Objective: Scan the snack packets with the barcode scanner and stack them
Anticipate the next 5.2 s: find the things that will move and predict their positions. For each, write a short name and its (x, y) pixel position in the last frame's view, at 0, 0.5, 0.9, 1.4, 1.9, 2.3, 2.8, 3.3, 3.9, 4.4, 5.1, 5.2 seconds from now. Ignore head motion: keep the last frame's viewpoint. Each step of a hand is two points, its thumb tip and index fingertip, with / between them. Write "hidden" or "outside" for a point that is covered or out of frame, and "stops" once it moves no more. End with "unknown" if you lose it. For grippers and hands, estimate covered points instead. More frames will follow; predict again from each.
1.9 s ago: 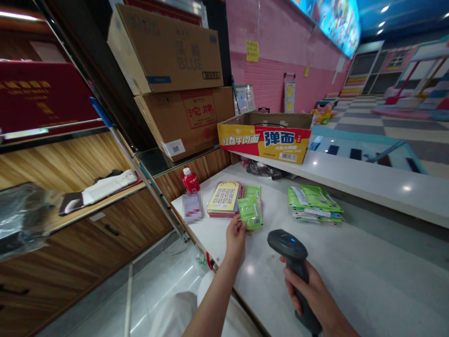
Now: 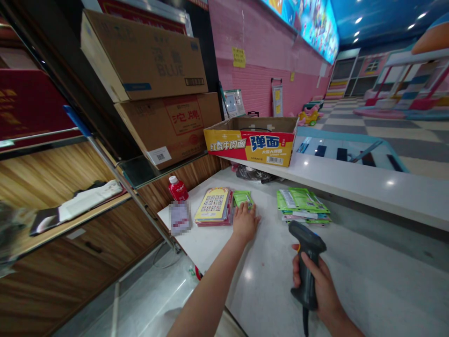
dark gray barcode scanner: (308, 255) (310, 251) (330, 253) (329, 253) (327, 254) (292, 265) (293, 265) (297, 264) (296, 264) (318, 254) (322, 251) (323, 253)
green snack packet: (302, 198) (302, 198) (302, 198) (303, 192) (289, 199) (250, 221) (249, 221) (244, 219) (244, 218) (244, 222) stops
silver snack packet: (288, 198) (288, 198) (288, 198) (288, 198) (288, 198) (288, 198) (288, 198) (288, 198) (288, 198) (288, 198) (282, 197) (272, 203)
left hand: (259, 217)/(256, 206) (261, 208)/(261, 204) (298, 195)/(291, 191) (306, 199)/(290, 195) (282, 202)/(273, 203) (247, 226)/(242, 222) (246, 227)/(243, 223) (241, 221)/(238, 219) (248, 229)/(253, 221) (272, 212)/(277, 209) (275, 200)/(274, 204) (265, 207)/(264, 211)
right hand: (301, 253)/(296, 248) (303, 248)/(297, 245) (323, 247)/(319, 244) (322, 245)/(317, 242) (319, 247)/(315, 243) (281, 265)/(280, 257) (283, 265)/(282, 265) (286, 264)/(284, 262) (286, 263)/(283, 260) (308, 248)/(306, 245) (313, 247)/(310, 244) (312, 249)/(310, 245)

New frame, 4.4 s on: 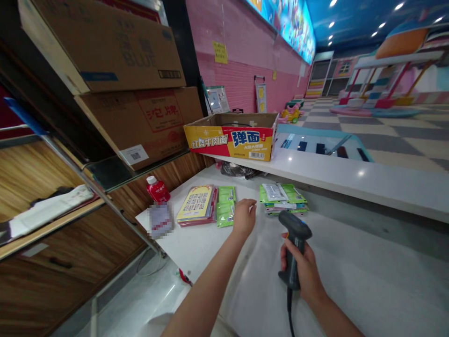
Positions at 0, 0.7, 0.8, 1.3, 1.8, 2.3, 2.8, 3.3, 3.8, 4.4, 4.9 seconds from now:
dark gray barcode scanner: (295, 242) (299, 240) (299, 242) (280, 256) (282, 263) (273, 246) (280, 242) (279, 241) (279, 239) (280, 237) (275, 243)
silver snack packet: (275, 192) (264, 192) (254, 198) (235, 229) (234, 228) (233, 229) (223, 211) stops
green snack packet: hidden hidden hidden (266, 196) (266, 196) (266, 196) (266, 196) (266, 196) (266, 196) (262, 195) (229, 215)
left hand: (254, 207)/(259, 204) (257, 195)/(256, 200) (247, 203)/(246, 207) (226, 224)/(224, 226) (226, 224)/(226, 228) (226, 224)/(225, 226) (223, 214)/(219, 213) (223, 220)/(227, 219) (243, 215)/(246, 210) (262, 195)/(254, 196) (230, 222)/(226, 221)
right hand: (286, 239)/(285, 236) (290, 237)/(288, 234) (289, 239)/(288, 236) (269, 262)/(272, 257) (271, 273)/(272, 268) (263, 249)/(264, 243) (271, 240)/(268, 236) (272, 239)/(269, 236) (272, 238)/(269, 235) (273, 236)/(270, 234) (264, 244)/(265, 240)

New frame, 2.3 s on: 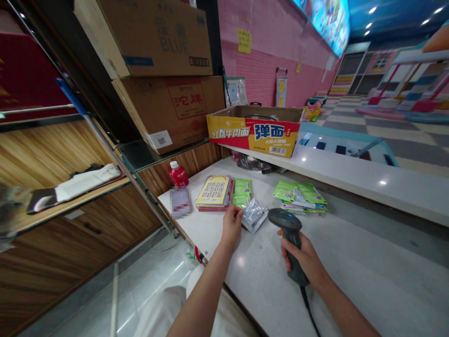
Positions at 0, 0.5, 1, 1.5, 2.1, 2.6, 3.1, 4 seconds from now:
dark gray barcode scanner: (290, 237) (298, 234) (297, 233) (296, 232) (298, 229) (292, 235) (286, 242) (303, 233)
silver snack packet: (254, 215) (245, 197) stops
green snack packet: (284, 190) (284, 190) (284, 190) (284, 190) (281, 188) (247, 203) (245, 204) (243, 183)
left hand: (242, 211)/(241, 214) (240, 202)/(236, 201) (239, 208)/(243, 207) (260, 205)/(262, 201) (279, 189)/(271, 188) (247, 210)/(242, 209) (244, 213)/(242, 211) (241, 184)/(239, 182)
right hand: (281, 238)/(280, 234) (290, 231)/(285, 228) (290, 231)/(286, 228) (290, 229)/(286, 227) (292, 228)/(287, 227) (282, 233)/(281, 231) (275, 242)/(276, 242) (295, 230)/(291, 228)

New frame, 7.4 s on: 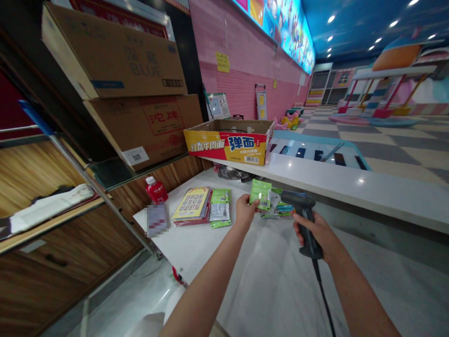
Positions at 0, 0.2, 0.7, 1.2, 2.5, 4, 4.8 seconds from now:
dark gray barcode scanner: (304, 217) (290, 223) (270, 235) (269, 235) (268, 234) (278, 228) (267, 245)
green snack packet: (260, 194) (235, 206) (221, 210) (221, 214) (213, 204) (212, 210) (212, 210)
silver snack packet: hidden (263, 201) (263, 201) (263, 201) (263, 201) (233, 218) (228, 224)
left hand: (260, 200)/(256, 202) (240, 212)/(233, 211) (229, 220)/(224, 220) (228, 221)/(224, 219) (229, 223)/(231, 212) (225, 215)/(223, 216) (220, 223)/(220, 222)
right hand: (290, 214)/(292, 213) (276, 223)/(278, 221) (259, 236)/(264, 239) (259, 233)/(261, 233) (258, 235)/(261, 234) (266, 229)/(268, 227) (258, 255)/(261, 253)

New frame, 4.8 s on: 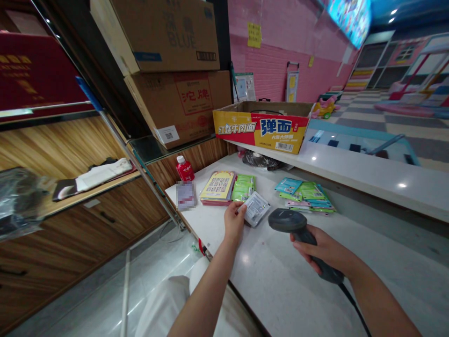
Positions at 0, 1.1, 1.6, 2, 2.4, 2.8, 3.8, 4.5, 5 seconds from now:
dark gray barcode scanner: (300, 235) (302, 228) (302, 227) (309, 224) (313, 221) (314, 223) (292, 230) (301, 227) (300, 227)
silver snack packet: (255, 208) (243, 182) (242, 180) (242, 180) (242, 180) (242, 180) (242, 180) hidden hidden
blue snack packet: (288, 186) (288, 186) (288, 186) (288, 186) (290, 183) (285, 177) (240, 200) (244, 189) (245, 187)
left hand: (246, 206)/(245, 205) (238, 182)/(238, 179) (249, 191)/(248, 188) (268, 189)/(269, 186) (282, 188)/(273, 184) (278, 184)/(272, 183) (240, 210)/(236, 207) (237, 193)/(237, 188) (251, 205)/(252, 197)
right hand: (291, 243)/(292, 241) (299, 224)/(292, 227) (299, 224)/(292, 227) (305, 220)/(298, 222) (310, 218)/(301, 219) (311, 220)/(302, 220) (281, 230)/(282, 233) (294, 223)/(290, 226) (294, 223)/(290, 225)

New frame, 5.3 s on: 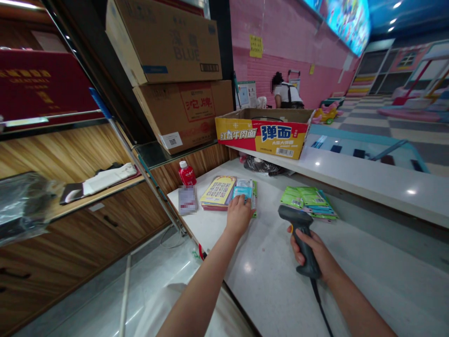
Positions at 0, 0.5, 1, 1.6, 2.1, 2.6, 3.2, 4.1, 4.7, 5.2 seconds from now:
dark gray barcode scanner: (301, 233) (326, 221) (326, 221) (294, 235) (296, 238) (298, 238) (298, 235) (301, 233) (358, 218) (356, 218)
green snack packet: (292, 196) (292, 196) (290, 195) (242, 208) (242, 208) (246, 204) (244, 186) (247, 186) stops
left hand: (253, 210)/(252, 201) (280, 198)/(279, 196) (293, 197)/(286, 195) (241, 217)/(238, 216) (240, 217)/(238, 217) (242, 213)/(240, 212) (238, 189)/(237, 187) (255, 196)/(254, 191) (309, 193)/(297, 194) (300, 196)/(296, 197)
right hand: (294, 229)/(290, 231) (317, 217)/(313, 218) (318, 217)/(314, 218) (286, 236)/(284, 234) (287, 237)/(286, 239) (293, 234)/(288, 236) (293, 231)/(287, 233) (296, 229)/(290, 231) (349, 210)/(341, 210) (346, 210)/(338, 211)

